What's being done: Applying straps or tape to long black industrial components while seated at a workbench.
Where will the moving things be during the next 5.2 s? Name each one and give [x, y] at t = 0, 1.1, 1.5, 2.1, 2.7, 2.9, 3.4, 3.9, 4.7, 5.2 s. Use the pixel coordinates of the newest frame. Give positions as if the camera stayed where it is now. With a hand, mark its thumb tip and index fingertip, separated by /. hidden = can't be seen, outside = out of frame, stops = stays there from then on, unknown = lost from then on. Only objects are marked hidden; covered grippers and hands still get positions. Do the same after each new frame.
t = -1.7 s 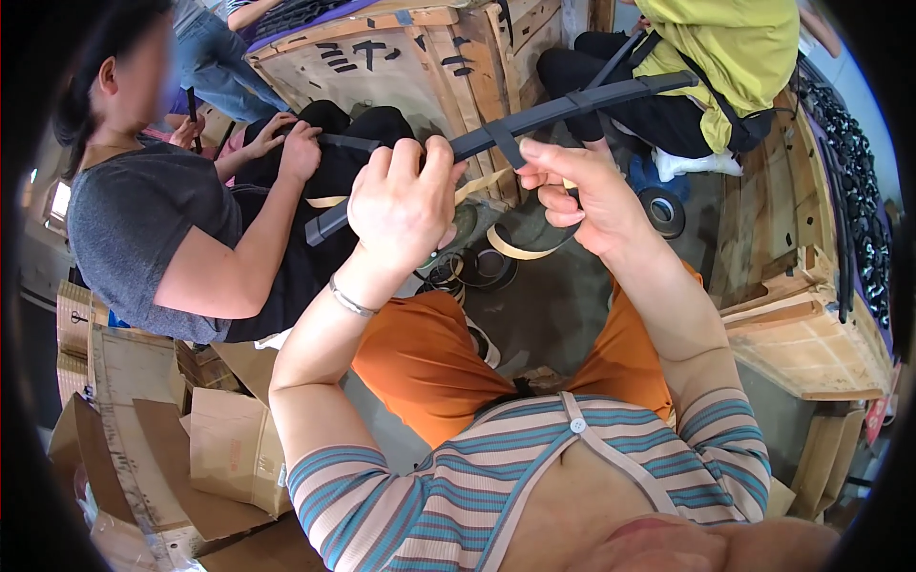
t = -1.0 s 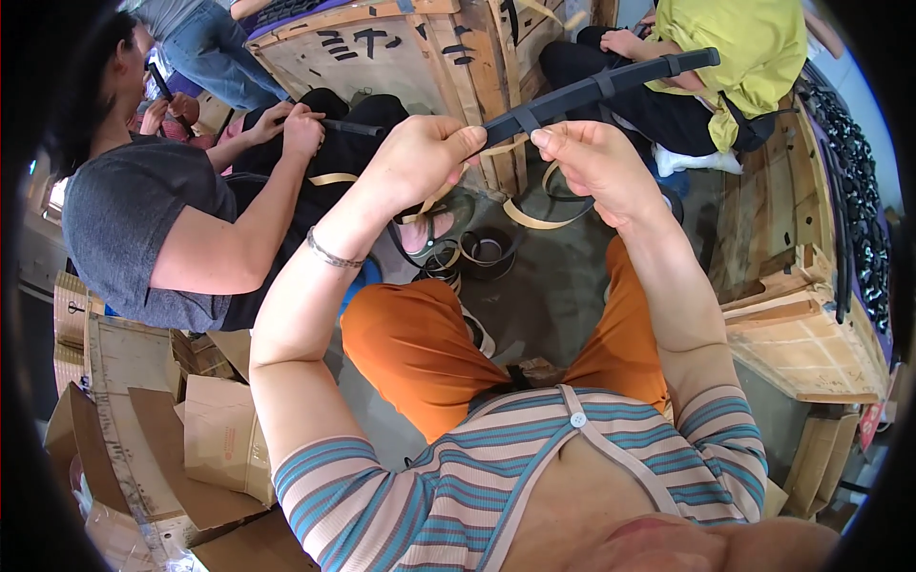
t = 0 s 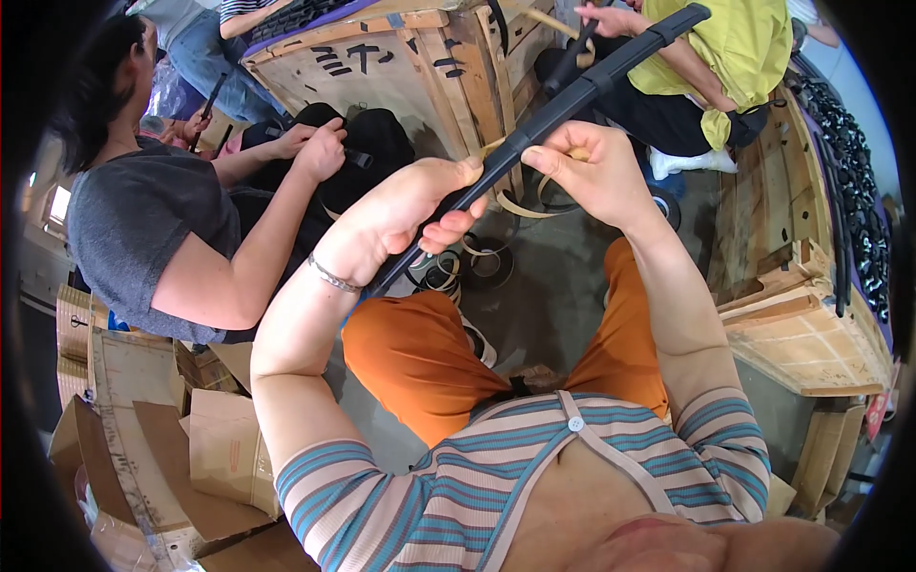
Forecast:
long black bar: [527, 134] [457, 131] [386, 125] [497, 105] [569, 113] [537, 92] [535, 83] [529, 79] [509, 62] [510, 69]
black tape strip with tan backing: [530, 210] [510, 179] [507, 171] [536, 204] [572, 202] [560, 184] [528, 222] [524, 227] [524, 243] [530, 255]
left hand: [479, 159]/[473, 209] [484, 156]/[479, 159] [439, 154]/[428, 152] [450, 136]/[498, 166] [495, 196]/[511, 214] [461, 170]/[496, 201] [445, 159]/[495, 198] [445, 161]/[494, 199] [449, 173]/[471, 225] [472, 207]/[441, 260]
right hand: [531, 153]/[544, 163] [520, 196]/[478, 151] [545, 186]/[544, 203] [540, 128]/[530, 146] [592, 86]/[566, 90] [577, 111]/[565, 126] [514, 161]/[523, 184] [507, 162]/[520, 184] [519, 168]/[521, 195] [511, 189]/[516, 213]

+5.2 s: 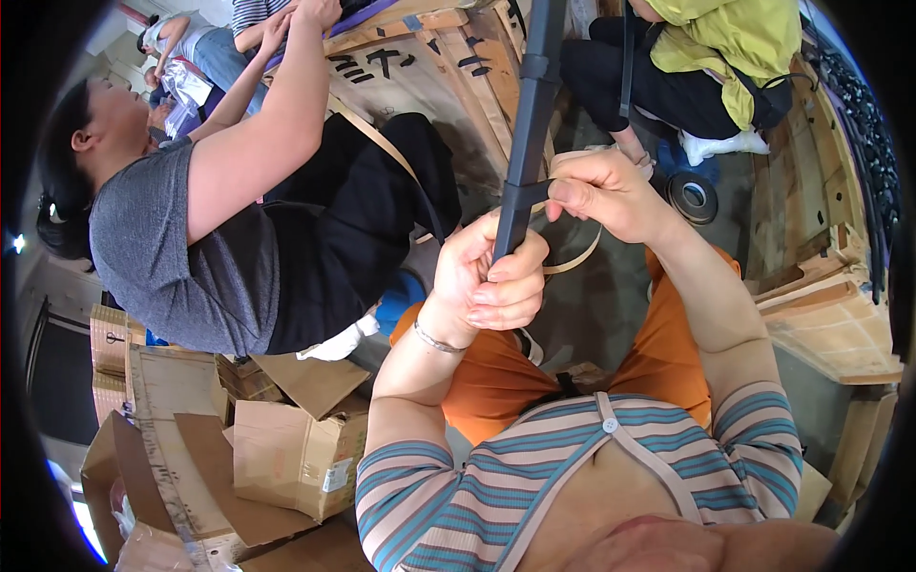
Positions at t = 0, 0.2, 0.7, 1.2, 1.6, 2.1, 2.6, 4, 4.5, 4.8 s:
long black bar: [540, 67] [536, 68] [525, 71] [546, 45] [544, 45] [479, 61] [487, 64] [456, 70] [455, 86] [528, 49]
black tape strip with tan backing: [575, 259] [574, 252] [551, 218] [537, 206] [542, 216] [520, 204] [538, 202] [513, 218] [531, 262] [460, 135]
left hand: [514, 213]/[487, 270] [517, 207]/[491, 270] [517, 206]/[499, 264] [511, 217]/[512, 232] [498, 208]/[498, 228] [469, 197]/[475, 219] [450, 208]/[459, 227] [431, 223]/[449, 264] [462, 234]/[471, 282] [471, 250]/[482, 297]
right hand: [553, 192]/[558, 215] [542, 186]/[540, 207] [527, 179]/[518, 190] [514, 163]/[531, 170] [520, 157]/[531, 182] [499, 149]/[508, 179] [521, 159]/[535, 189] [496, 174]/[483, 171] [484, 205]/[478, 216] [516, 113]/[472, 148]

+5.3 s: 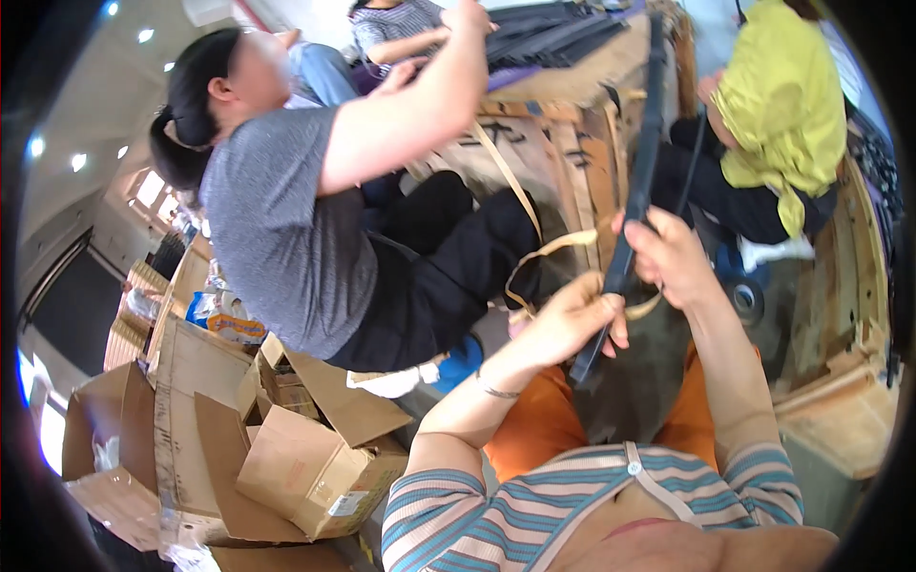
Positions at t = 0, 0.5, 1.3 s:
long black bar: [640, 186] [624, 117] [611, 133]
left hand: [617, 295]/[620, 301] [618, 259]/[609, 256] [618, 264]/[618, 263]
right hand: [626, 224]/[615, 228] [600, 221]/[599, 213] [603, 234]/[604, 229]

